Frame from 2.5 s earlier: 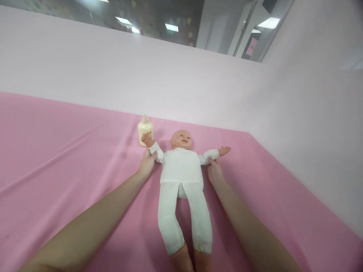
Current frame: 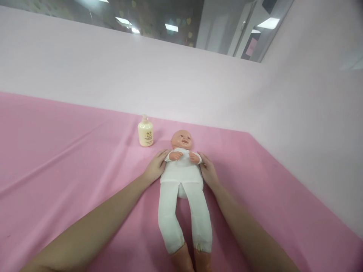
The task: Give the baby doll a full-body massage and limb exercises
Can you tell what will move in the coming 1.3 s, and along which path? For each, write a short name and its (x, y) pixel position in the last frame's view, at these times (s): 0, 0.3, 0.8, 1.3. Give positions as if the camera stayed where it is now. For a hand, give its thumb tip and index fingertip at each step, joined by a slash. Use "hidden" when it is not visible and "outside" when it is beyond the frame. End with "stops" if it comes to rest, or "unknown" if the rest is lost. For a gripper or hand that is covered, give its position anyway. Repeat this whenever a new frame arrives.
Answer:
left hand: (166, 160)/(173, 151) (166, 158)/(170, 149) (153, 149)/(155, 146) (152, 150)/(155, 148)
right hand: (200, 162)/(198, 153) (199, 162)/(199, 152) (209, 157)/(206, 153) (211, 156)/(205, 154)

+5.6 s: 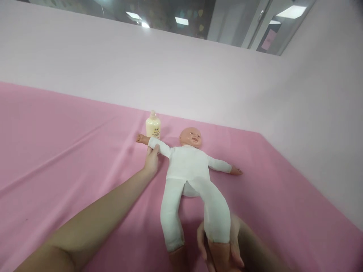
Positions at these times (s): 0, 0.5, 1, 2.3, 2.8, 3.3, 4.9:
left hand: (159, 145)/(157, 140) (161, 145)/(157, 141) (176, 160)/(183, 152) (148, 142)/(151, 140) (177, 158)/(178, 148) (179, 163)/(181, 152) (177, 159)/(178, 151)

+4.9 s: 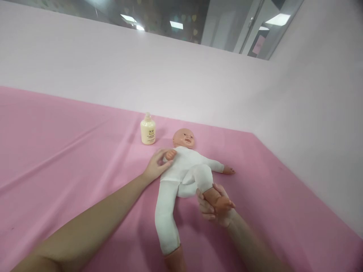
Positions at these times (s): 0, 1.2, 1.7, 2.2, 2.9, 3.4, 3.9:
left hand: (172, 161)/(173, 152) (144, 145)/(142, 143) (159, 149)/(157, 142) (175, 167)/(180, 157) (155, 146)/(152, 139) (145, 145)/(144, 140) (174, 168)/(179, 157)
right hand: (212, 182)/(203, 197) outside/(203, 270) unknown

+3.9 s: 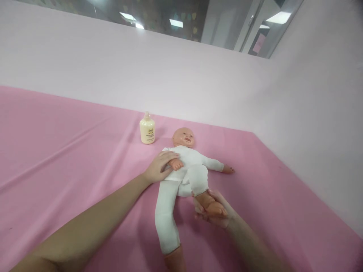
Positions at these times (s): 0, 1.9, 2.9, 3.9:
left hand: (173, 167)/(179, 157) (159, 147)/(160, 141) (156, 145)/(156, 140) (171, 160)/(174, 151)
right hand: (204, 191)/(197, 206) (228, 209)/(206, 223) (214, 231)/(196, 245) (201, 199)/(201, 219)

